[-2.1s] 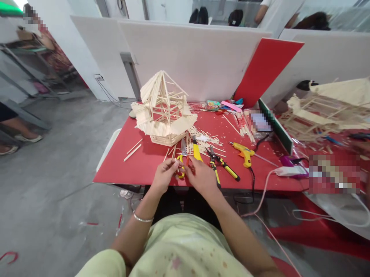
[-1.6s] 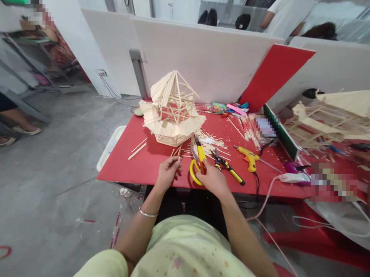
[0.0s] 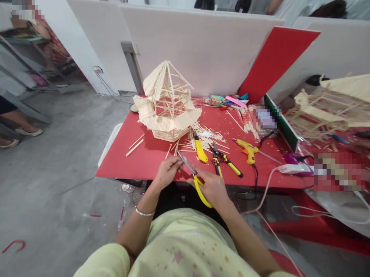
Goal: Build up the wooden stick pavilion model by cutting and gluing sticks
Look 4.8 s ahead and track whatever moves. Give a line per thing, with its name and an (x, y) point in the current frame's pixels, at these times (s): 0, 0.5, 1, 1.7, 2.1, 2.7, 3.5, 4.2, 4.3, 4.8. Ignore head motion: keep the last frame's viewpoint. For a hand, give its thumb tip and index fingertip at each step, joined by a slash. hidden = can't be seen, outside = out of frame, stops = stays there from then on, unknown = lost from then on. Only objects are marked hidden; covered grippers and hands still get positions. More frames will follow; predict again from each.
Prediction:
yellow and red handled scissors: (195, 175) (193, 163) (191, 165) (189, 154) stops
yellow hot glue gun: (249, 148) (249, 148) (249, 148) (249, 148) (249, 148) (249, 148) (248, 148) (224, 63) (205, 55) (175, 52)
short wooden stick: (176, 152) (172, 158) (177, 155) (200, 161) (214, 159) (216, 152) (190, 142) (142, 94) (142, 93) (145, 88)
left hand: (183, 162)/(183, 168) (172, 153)/(173, 156) (174, 157)/(175, 154) (201, 165)/(200, 165) (217, 163)/(215, 166) (217, 156)/(216, 159) (191, 144)/(191, 150) (140, 100)/(145, 101) (140, 97)/(144, 99) (144, 97)/(146, 94)
right hand: (191, 179)/(194, 169) (193, 169)/(198, 158) (193, 170)/(198, 159) (207, 161)/(203, 158) (220, 157)/(216, 157) (222, 151)/(217, 152) (246, 157)/(250, 158) (218, 73)/(218, 77) (196, 65)/(203, 69) (164, 64)/(179, 50)

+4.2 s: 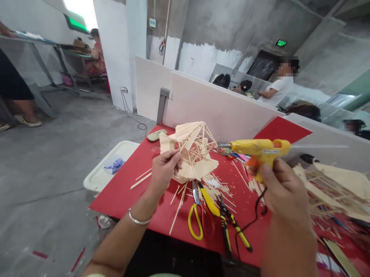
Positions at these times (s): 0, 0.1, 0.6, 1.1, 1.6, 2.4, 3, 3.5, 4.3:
yellow hot glue gun: (261, 150) (246, 139) (218, 124) (217, 123) (210, 124) (206, 125) (211, 122) stops
short wooden stick: (183, 147) (182, 146) (184, 140) stops
left hand: (181, 154)/(181, 152) (181, 150)/(180, 149) (181, 147)/(182, 144) stops
right hand: (263, 165)/(257, 161) (245, 152)/(246, 152) (212, 135)/(226, 129) (215, 131)/(227, 124) (212, 132)/(220, 125) (211, 131)/(217, 125) (216, 129)/(222, 123) (215, 129)/(221, 121) (215, 131)/(220, 121)

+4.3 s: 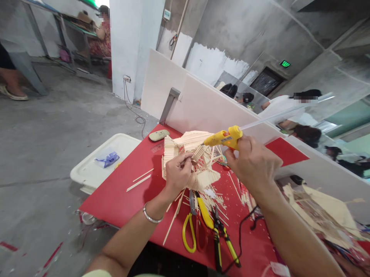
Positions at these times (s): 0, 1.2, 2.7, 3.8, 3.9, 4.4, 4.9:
left hand: (190, 159)/(194, 155) (194, 156)/(196, 164) stops

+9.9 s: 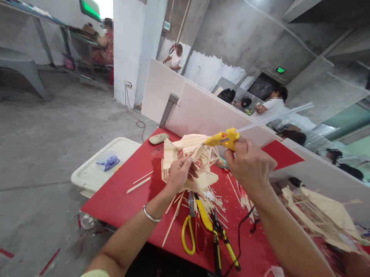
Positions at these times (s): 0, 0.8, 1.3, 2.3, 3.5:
yellow hot glue gun: (225, 138) (224, 138) (224, 138) (236, 141) (249, 222)
left hand: (193, 158)/(195, 166) (193, 157)/(195, 166) (193, 158)/(195, 166) (191, 160)/(193, 166) (250, 246)/(245, 256)
right hand: (232, 149)/(237, 140) (232, 148)/(236, 138) (230, 148)/(237, 138) (232, 149)/(244, 146) (248, 230)/(247, 230)

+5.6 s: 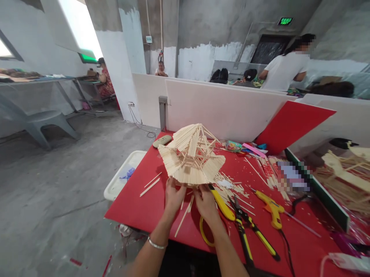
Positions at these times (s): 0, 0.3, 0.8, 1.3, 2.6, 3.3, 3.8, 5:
left hand: (185, 183)/(182, 177) (191, 191)/(190, 185) (185, 197)/(182, 184) (193, 205)/(196, 193) (211, 219)/(216, 214) (209, 218)/(214, 214) stops
right hand: (196, 187)/(193, 181) (201, 186)/(198, 181) (206, 193)/(206, 182) (215, 203)/(213, 193) (213, 223)/(212, 209) (213, 224)/(211, 211) stops

